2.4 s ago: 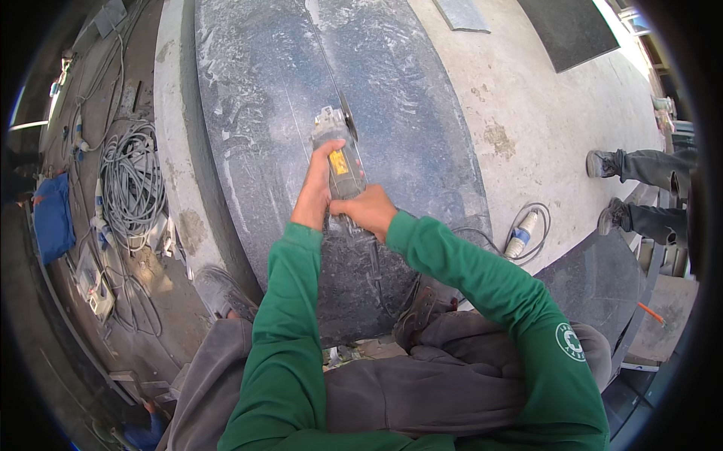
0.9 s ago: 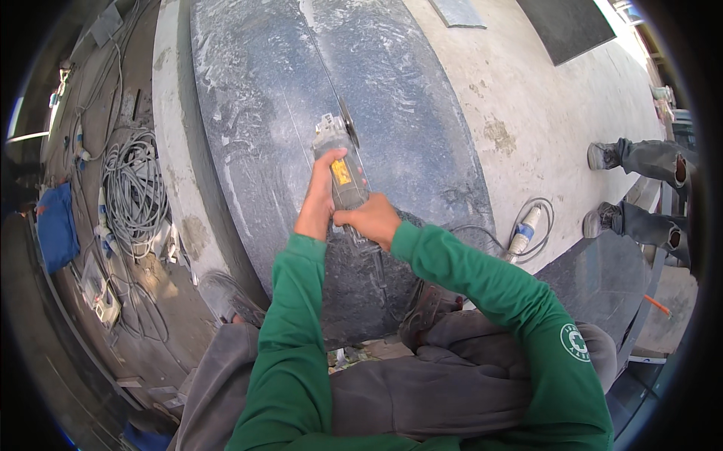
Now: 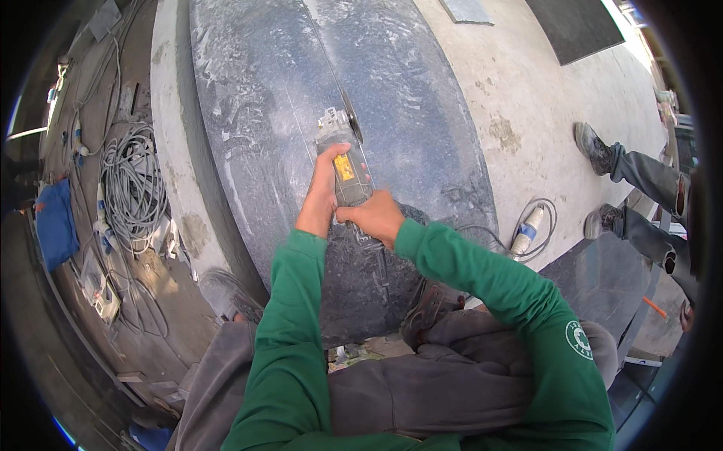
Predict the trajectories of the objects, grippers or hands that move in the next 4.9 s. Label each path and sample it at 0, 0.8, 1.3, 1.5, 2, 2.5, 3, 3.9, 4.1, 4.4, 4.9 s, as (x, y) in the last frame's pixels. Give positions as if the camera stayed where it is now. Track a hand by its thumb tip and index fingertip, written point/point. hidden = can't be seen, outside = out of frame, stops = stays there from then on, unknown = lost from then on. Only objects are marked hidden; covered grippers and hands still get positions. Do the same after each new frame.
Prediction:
grey angle grinder with yellow label: (347, 170) (345, 168) (349, 175) (345, 158) (350, 177) (344, 154) (351, 175) (341, 153) (346, 176) (343, 155) (350, 173)
left hand: (347, 142)/(355, 151) (344, 141)/(353, 148) (347, 147)/(356, 152) (343, 132)/(353, 140) (348, 149)/(357, 157) (342, 128)/(351, 136) (349, 148)/(358, 152) (339, 127)/(348, 138) (344, 149)/(354, 158) (342, 129)/(351, 141) (349, 145)/(357, 152)
right hand: (340, 214)/(344, 206) (340, 214)/(346, 207) (342, 221)/(347, 213) (338, 203)/(341, 195) (342, 221)/(347, 214) (335, 197)/(340, 190) (344, 221)/(348, 215) (333, 196)/(340, 192) (337, 222)/(344, 215) (334, 198)/(343, 195) (342, 219)/(348, 214)

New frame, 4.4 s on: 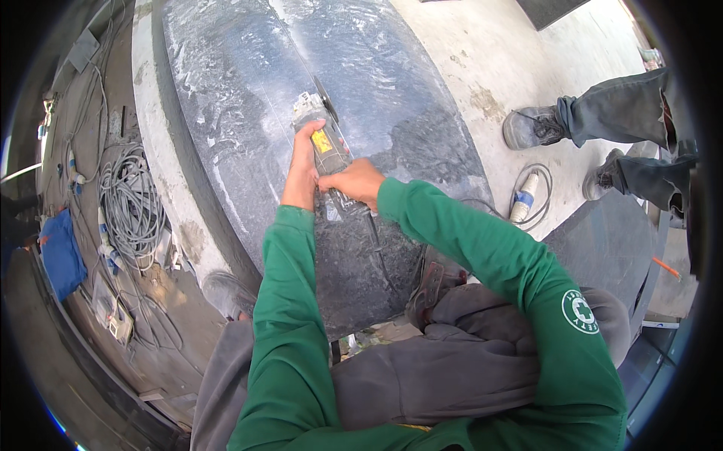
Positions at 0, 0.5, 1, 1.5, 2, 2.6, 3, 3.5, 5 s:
grey angle grinder with yellow label: (325, 144) (334, 160) (335, 168) (328, 146) (337, 163) (336, 163) (340, 170) (343, 176) (328, 142)
left hand: (321, 119)/(333, 130) (329, 134)/(340, 140) (331, 140)/(340, 148) (323, 121)/(335, 128) (332, 139)/(341, 145) (332, 138)/(342, 144) (336, 146)/(345, 151) (339, 151)/(349, 158) (324, 119)/(334, 127)
right hand: (321, 185)/(330, 182) (330, 205)/(337, 201) (333, 212)/(338, 207) (325, 189)/(329, 184) (331, 208)/(335, 201) (332, 208)/(338, 201) (338, 218)/(343, 210) (342, 223)/(344, 217) (323, 184)/(329, 184)

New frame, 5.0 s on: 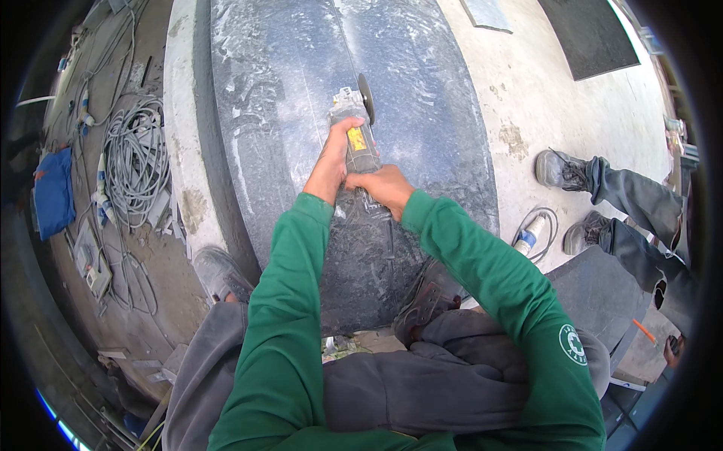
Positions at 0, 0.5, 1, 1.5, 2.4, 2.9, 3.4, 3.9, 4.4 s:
grey angle grinder with yellow label: (359, 142) (365, 173) (367, 180) (360, 151) (363, 157) (366, 178) (368, 184) (361, 154) (363, 168)
left hand: (360, 118)/(366, 129) (366, 146)/(373, 156) (368, 154)/(376, 162) (361, 126)/(368, 136) (363, 132)/(369, 142) (367, 153)/(373, 160) (368, 158)/(376, 166) (362, 130)/(369, 141) (364, 143)/(372, 153)
right hand: (347, 183)/(350, 184) (354, 219)/(357, 214) (356, 228)/(360, 221) (347, 192)/(352, 189) (350, 200)/(354, 197) (355, 224)/(359, 219) (357, 233)/(362, 226) (347, 199)/(353, 196) (353, 215)/(357, 210)

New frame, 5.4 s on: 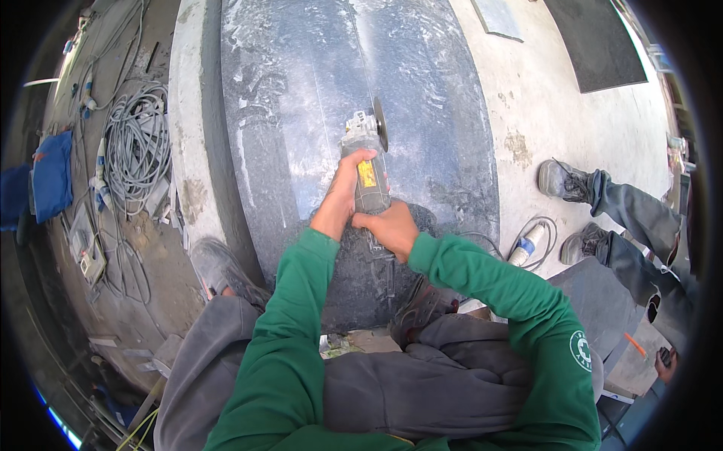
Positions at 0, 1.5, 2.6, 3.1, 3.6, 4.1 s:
grey angle grinder with yellow label: (369, 176) (370, 183) (369, 182) (371, 193) (366, 167) (369, 181)
left hand: (371, 149)/(377, 157) (374, 159)/(378, 166) (372, 156)/(377, 165) (374, 167)/(379, 175) (368, 142)/(375, 150) (371, 154)/(378, 164)
right hand: (356, 221)/(361, 216) (357, 229)/(361, 224) (356, 227)/(361, 222) (356, 238)/(362, 232) (351, 211)/(355, 206) (355, 225)/(359, 221)

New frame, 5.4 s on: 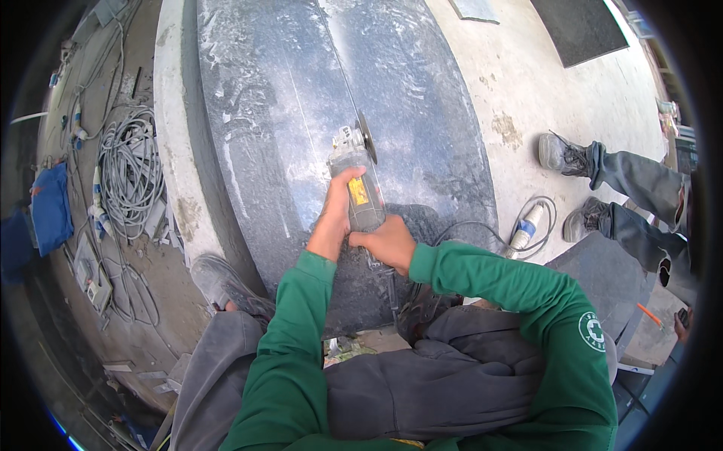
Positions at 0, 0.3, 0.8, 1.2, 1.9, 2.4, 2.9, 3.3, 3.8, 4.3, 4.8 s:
grey angle grinder with yellow label: (361, 193) (353, 168) (354, 166) (360, 188) (354, 166) (354, 169) (275, 121) (152, 87) (136, 76) (179, 40) (250, 22)
grey grinder power cord: (483, 224) (483, 224) (483, 224) (483, 224) (483, 224) (483, 224) (403, 269) (452, 189) (453, 170) (477, 150) (477, 150)
left hand: (361, 168)/(369, 175) (353, 143)/(362, 151) (352, 141)/(362, 151) (360, 163)/(367, 169) (354, 143)/(363, 153) (354, 146)/(363, 154) (238, 78)/(276, 66) (100, 68)/(142, 45) (76, 66)/(121, 31) (128, 19)/outside outside
right hand: (352, 239)/(355, 234) (344, 213)/(348, 209) (345, 214)/(348, 209) (352, 238)/(357, 231) (345, 214)/(349, 211) (345, 216)/(349, 211) (396, 290)/(392, 277) (557, 184)/(558, 181) (552, 192)/(560, 198) (572, 289)/(582, 276) outside

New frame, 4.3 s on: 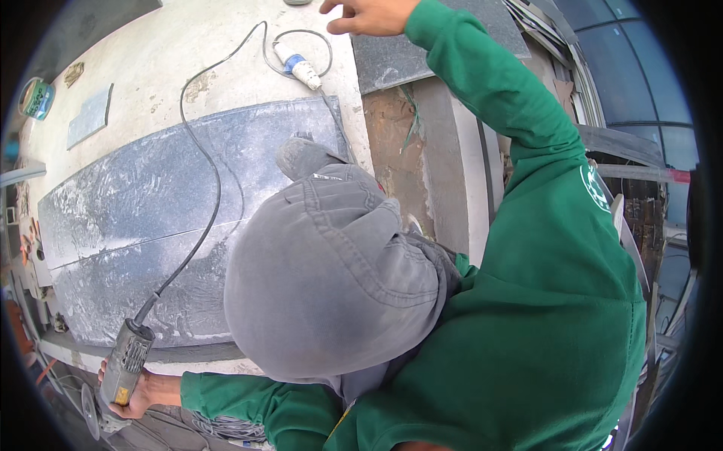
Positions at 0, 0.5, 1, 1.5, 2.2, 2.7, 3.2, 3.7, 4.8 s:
grey angle grinder with yellow label: (124, 370) (109, 336) (117, 338) (121, 379) (111, 371) (204, 309) (239, 271) (232, 244) (227, 245)
left hand: (112, 404)/(97, 373) (100, 383)/(82, 344) (109, 384)/(93, 346) (101, 447)/(72, 382) (84, 423)/(61, 364) (168, 318)/(170, 295) (212, 271)/(216, 259) (211, 243)/(217, 234) (206, 245)/(214, 235)
right hand: (332, 30)/(327, 11) (514, 327)/(512, 316) (535, 237)/(544, 222) (335, 188)/(313, 153) (330, 187)/(302, 139) (270, 295)/(242, 249) (308, 170)/(293, 146) (273, 257)/(253, 229) (265, 258)/(251, 232)

